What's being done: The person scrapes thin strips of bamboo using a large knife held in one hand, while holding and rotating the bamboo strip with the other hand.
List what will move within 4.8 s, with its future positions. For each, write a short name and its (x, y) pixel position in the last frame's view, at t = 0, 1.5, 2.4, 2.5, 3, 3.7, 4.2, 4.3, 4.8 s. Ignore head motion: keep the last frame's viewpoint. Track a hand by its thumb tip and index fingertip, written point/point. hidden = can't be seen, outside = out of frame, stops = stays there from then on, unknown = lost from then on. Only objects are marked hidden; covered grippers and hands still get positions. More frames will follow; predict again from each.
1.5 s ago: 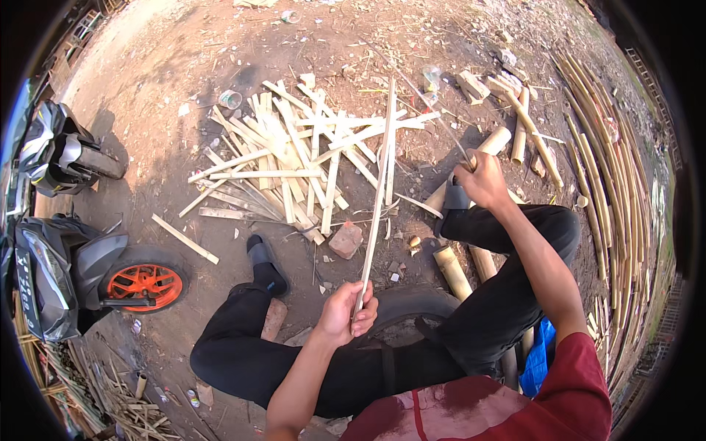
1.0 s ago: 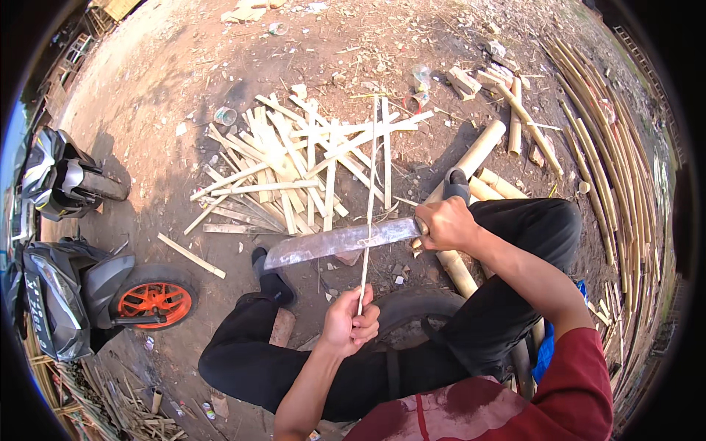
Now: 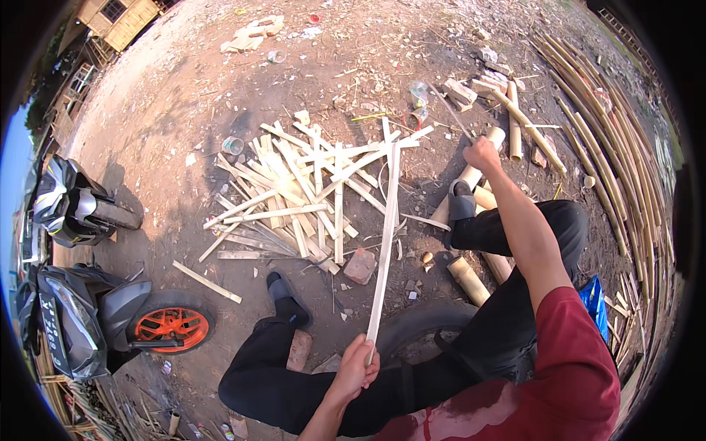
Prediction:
large machete knife: (455, 116) (342, 304) (352, 141) (366, 129) (311, 303) (343, 213) (436, 118) (447, 127) (337, 243)
thin bamboo strip: (387, 243) (359, 274) (375, 219) (368, 219) (348, 207) (348, 236) (356, 283) (329, 287) (369, 209)
left hand: (367, 339)/(371, 351) (360, 382)/(371, 395) (374, 315)/(373, 319) (374, 309)/(377, 312) (350, 295)/(364, 307) (352, 329)/(365, 345) (354, 381)/(365, 397) (344, 378)/(355, 395) (372, 294)/(380, 304)
right hand: (469, 156)/(474, 156) (410, 262)/(409, 250) (384, 231)/(386, 227) (374, 231)/(382, 233) (393, 285)/(390, 270) (421, 229)/(424, 220) (449, 158)/(455, 159) (456, 149)/(463, 152) (418, 245)/(418, 231)

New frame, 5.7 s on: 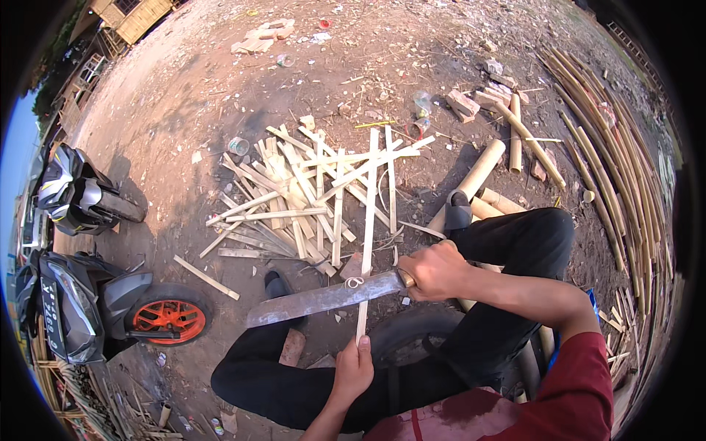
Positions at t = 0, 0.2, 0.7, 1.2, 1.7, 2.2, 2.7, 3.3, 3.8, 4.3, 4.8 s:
large machete knife: (334, 297) (353, 276) (360, 146) (300, 179) (325, 205) (295, 250) (320, 263) (310, 256) (301, 260) (302, 246) (310, 248)
thin bamboo strip: (368, 232) (367, 246) (362, 223) (353, 255) (306, 258) (316, 276) (321, 261) (320, 245) stops
left hand: (363, 339)/(365, 352) (359, 345)/(359, 356) (367, 322)/(376, 340) (324, 234)/(330, 212) (336, 261)/(328, 256) (286, 279)/(303, 282) (279, 270)/(285, 282) (271, 253)/(275, 268) (273, 248)/(278, 263) (269, 245)/(277, 258) (264, 244)/(271, 258)
right hand: (418, 272)/(419, 257) (422, 247)/(423, 233) (391, 207)/(397, 205) (355, 270)/(351, 260) (344, 270)/(348, 259) (331, 278)/(337, 267) (360, 304)/(368, 308) (347, 298)/(353, 300) (343, 300)/(347, 302) (335, 293)/(339, 296) (342, 294)/(346, 296)

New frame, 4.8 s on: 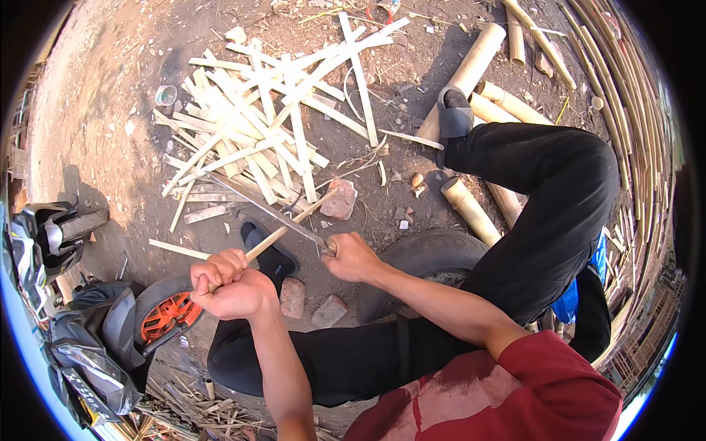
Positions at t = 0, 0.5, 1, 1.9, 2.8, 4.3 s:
large machete knife: (270, 212) (249, 219) (318, 190) (354, 195) (302, 219) (286, 213)
thin bamboo strip: (276, 235) (277, 234) (268, 235) (268, 241) (289, 255) (293, 247)
left hand: (201, 277)/(219, 287) (199, 273)/(216, 282) (185, 274)/(202, 282) (182, 277)/(199, 283) (233, 297)/(245, 313) (282, 322)/(259, 327)
right hand: (325, 259)/(331, 257) (322, 256)/(327, 254) (350, 241)/(354, 240) (400, 217)/(401, 212) (341, 263)/(347, 262) (351, 249)/(356, 249)

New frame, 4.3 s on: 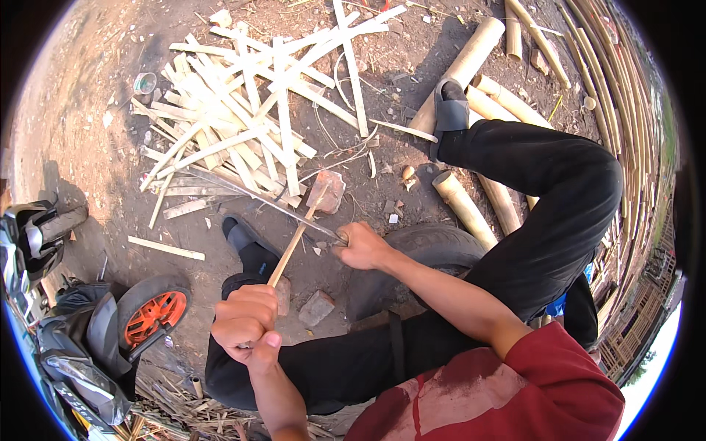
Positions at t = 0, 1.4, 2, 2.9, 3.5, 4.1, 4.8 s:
large machete knife: (274, 205) (323, 197) (235, 217) (289, 201) (373, 174) (357, 135) (359, 164)
thin bamboo strip: (290, 249) (288, 253) (277, 243) (274, 241) (248, 232) (183, 360) (250, 262)
left hand: (283, 337)/(254, 339) (286, 331)/(257, 337) (208, 305)/(236, 321) (206, 306)/(229, 320) (149, 311)/(167, 324) (218, 418)/(216, 417) (290, 285)/(291, 288)
right hand: (343, 244)/(348, 244) (380, 220)/(386, 215) (313, 260)/(318, 256) (364, 232)/(366, 226) (393, 202)/(401, 197) (393, 183)/(401, 186) (401, 198)/(409, 202)

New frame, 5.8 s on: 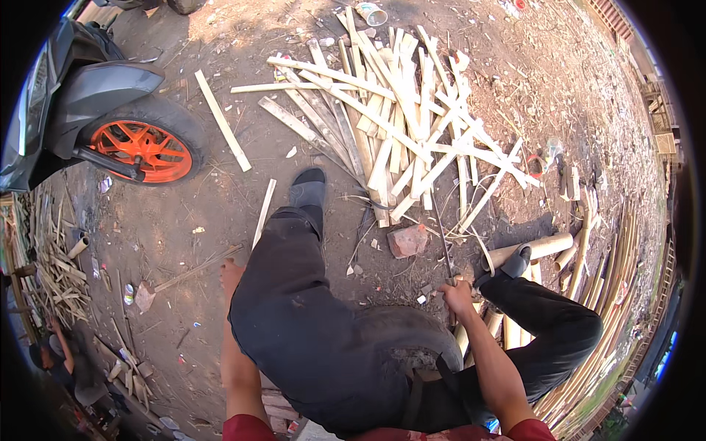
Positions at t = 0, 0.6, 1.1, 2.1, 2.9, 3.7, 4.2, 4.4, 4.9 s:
large machete knife: (443, 243) (446, 244) (486, 217) (520, 261) (526, 258) (536, 231) (477, 244) (535, 177) (465, 183)
wider pale bamboo strip: hidden (397, 102) (417, 126) (489, 282) (468, 303) (513, 260) (492, 271) (472, 257) (473, 261)
left hand: (243, 266)/(229, 264) (409, 128)/(403, 137) (400, 165)/(405, 171) (445, 317)/(433, 325) (420, 355)/(419, 349) (567, 122)/(548, 172) (501, 221)/(484, 244) (467, 190)/(454, 222) (472, 206)/(461, 232)
right hand: (440, 288)/(444, 293) (434, 285)/(435, 292) (455, 260)/(459, 267) (483, 302)/(478, 314) (485, 288)/(479, 296) (488, 300)/(479, 289) (461, 284)/(456, 282) (472, 265)/(464, 269) (438, 279)/(434, 281)

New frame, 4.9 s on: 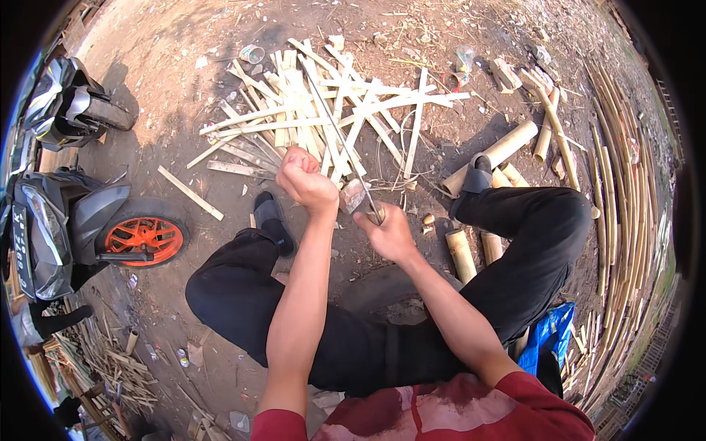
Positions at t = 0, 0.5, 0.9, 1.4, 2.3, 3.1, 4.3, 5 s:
large machete knife: (339, 135) (431, 146) (414, 127) (374, 220) (422, 133) (387, 154) (357, 222) (375, 220)
wider pale bamboo strip: (325, 185) (346, 193) (348, 205) (353, 202) (366, 204) (358, 196) (321, 205) (316, 213)
left hand: (285, 151)/(299, 171) (292, 157)/(303, 182) (307, 177)/(314, 201) (301, 162)/(317, 184) (326, 137)/(334, 163) (300, 142)/(311, 167) (248, 171)/(259, 195) (254, 178)/(265, 202)
right hand: (361, 220)/(365, 223) (406, 199)/(413, 206) (396, 197)/(404, 211) (384, 262)/(392, 270) (395, 217)/(403, 230) (381, 231)/(383, 236) (394, 266)/(399, 262) (407, 246)/(413, 242)

